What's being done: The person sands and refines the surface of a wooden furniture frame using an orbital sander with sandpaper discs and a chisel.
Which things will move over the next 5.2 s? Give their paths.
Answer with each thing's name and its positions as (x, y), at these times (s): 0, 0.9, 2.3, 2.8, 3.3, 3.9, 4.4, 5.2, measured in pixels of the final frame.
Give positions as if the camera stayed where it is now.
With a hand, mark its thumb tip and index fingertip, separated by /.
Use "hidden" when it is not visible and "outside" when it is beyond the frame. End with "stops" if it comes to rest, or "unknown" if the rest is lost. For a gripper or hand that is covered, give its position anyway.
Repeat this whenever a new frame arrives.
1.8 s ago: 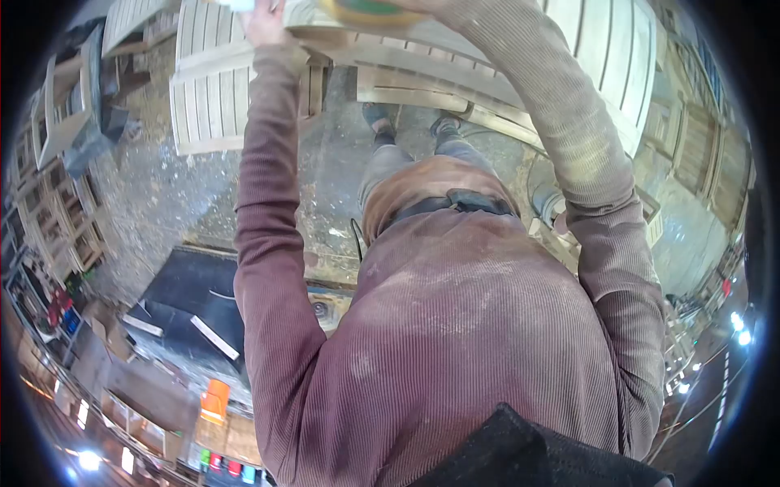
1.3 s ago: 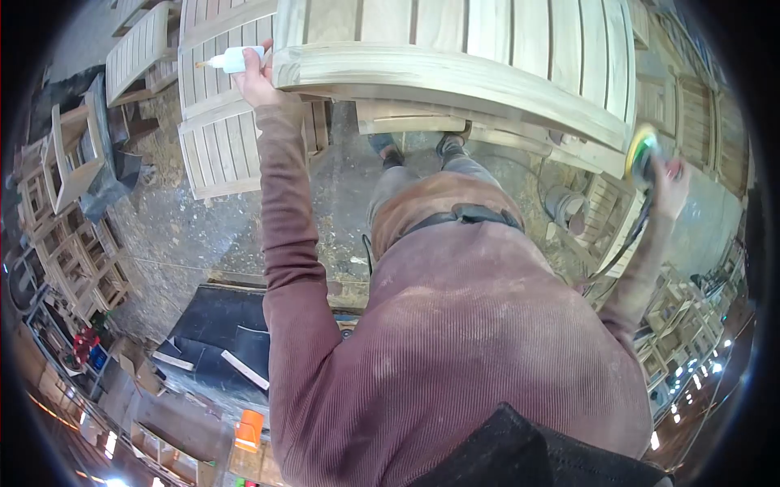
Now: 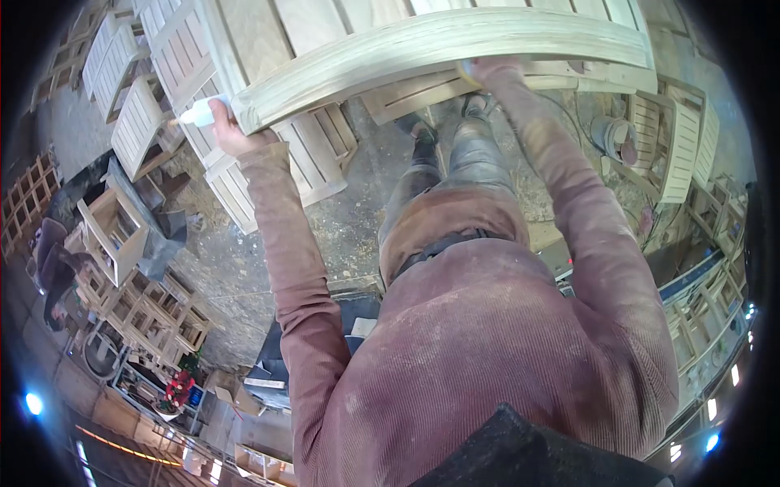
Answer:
orbital sander with yellow-green pad: (472, 69) hidden (509, 69) (509, 52) (565, 96) outside outside (535, 102)
small white glue bottle: (204, 112) (203, 114) (194, 122) (198, 121) (176, 91) outside outside (236, 148)
left hand: (206, 104)/(221, 93) (208, 111)/(215, 101) (201, 112)/(211, 98) (208, 110)/(217, 98) (201, 63)/(186, 83) outside outside (231, 132)/(214, 145)
right hand: (465, 55)/(475, 60) (334, 75)/(333, 61) (519, 49)/(525, 47) (512, 49)/(516, 42) (568, 101)/(570, 81) outside outside (541, 113)/(543, 85)

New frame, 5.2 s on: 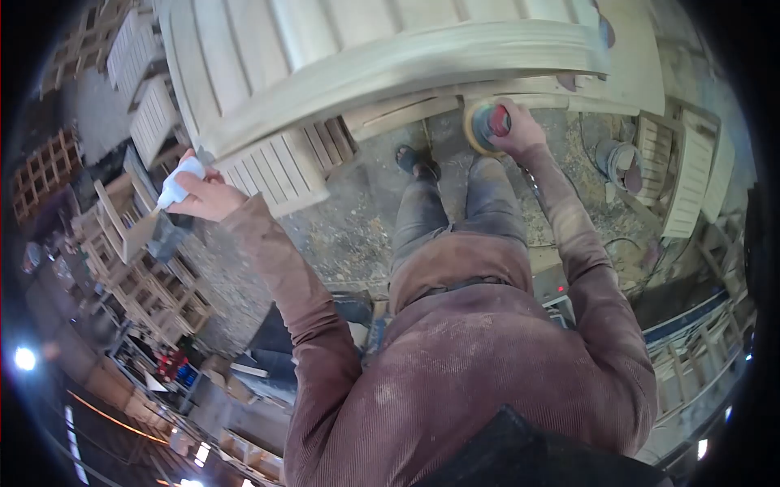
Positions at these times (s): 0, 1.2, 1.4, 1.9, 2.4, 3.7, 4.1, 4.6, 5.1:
orbital sander with yellow-green pad: (490, 124) (271, 65) (269, 78) (304, 38) (277, 34) (326, 25) (339, 18) (327, 21) (324, 22)
small white glue bottle: (180, 184) (312, 254) (307, 251) (311, 259) (314, 271) (252, 86) (270, 51) stops
left hand: (173, 175)/(169, 180) (309, 249)/(313, 251) (305, 247)/(309, 247) (309, 254)/(311, 255) (311, 267)/(311, 268) (260, 89)/(247, 85) (277, 55)/(266, 52) stops
right hand: (496, 136)/(501, 105) (267, 71)/(263, 47) (266, 78)/(262, 62) (302, 46)/(301, 24) (270, 39)/(270, 19) (316, 25)/outside (332, 22)/outside (324, 24)/(326, 0) (321, 24)/(322, 1)

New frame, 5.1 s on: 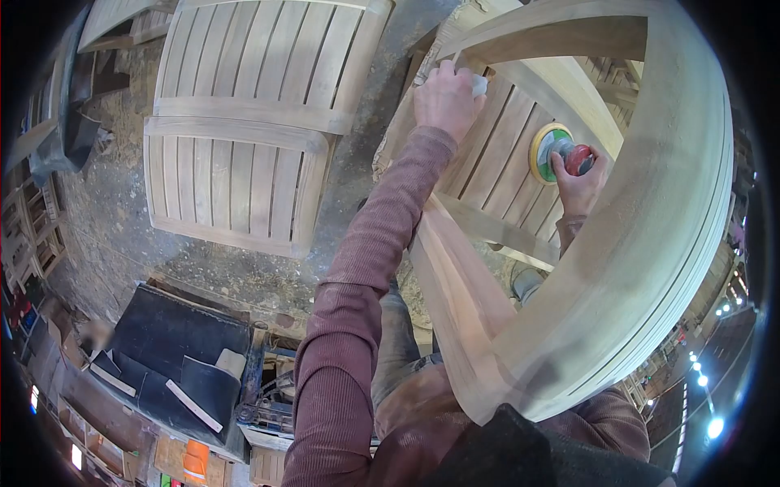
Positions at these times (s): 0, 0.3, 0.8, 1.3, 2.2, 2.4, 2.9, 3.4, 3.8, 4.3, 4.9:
orbital sander with yellow-green pad: (562, 156) (562, 156) (518, 99) (515, 103) (506, 103) (510, 108) (474, 174) (535, 290) (554, 419) (605, 343) (630, 292)
small white glue bottle: (477, 85) (467, 100) (355, 199) (341, 236) (324, 235) (325, 240) (342, 274) (406, 360) (553, 383) (586, 363) (596, 342)
left hand: (481, 99)/(467, 80) (468, 115)/(457, 94) (369, 209)/(351, 186) (353, 242)/(335, 223) (339, 239)/(321, 223) (341, 245)/(320, 228) (359, 281)/(339, 264) (415, 362)/(407, 352) (547, 387)/(564, 376) (579, 371)/(591, 358) (592, 350)/(600, 334)
right hand: (556, 151)/(590, 145) (555, 151)/(588, 142) (513, 91)/(542, 67) (507, 92)/(534, 69) (504, 95)/(530, 79) (509, 103)/(535, 85) (466, 182)/(480, 160) (523, 275)/(534, 262) (524, 385)/(544, 375) (579, 329)/(596, 320) (615, 286)/(624, 289)

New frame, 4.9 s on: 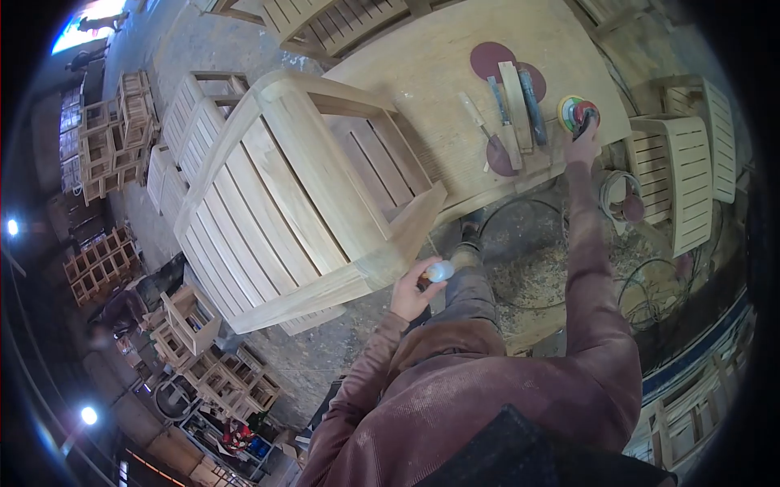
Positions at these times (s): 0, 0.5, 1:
orbital sander with yellow-green pad: (579, 117) (562, 110) (562, 110)
small white glue bottle: (438, 273) (489, 188) (461, 143)
left hand: (444, 284)/(438, 260) (479, 259)/(473, 227) (404, 330)/(427, 333)
right hand: (569, 131)/(591, 116) (479, 202)/(485, 179) (461, 151)/(457, 138)

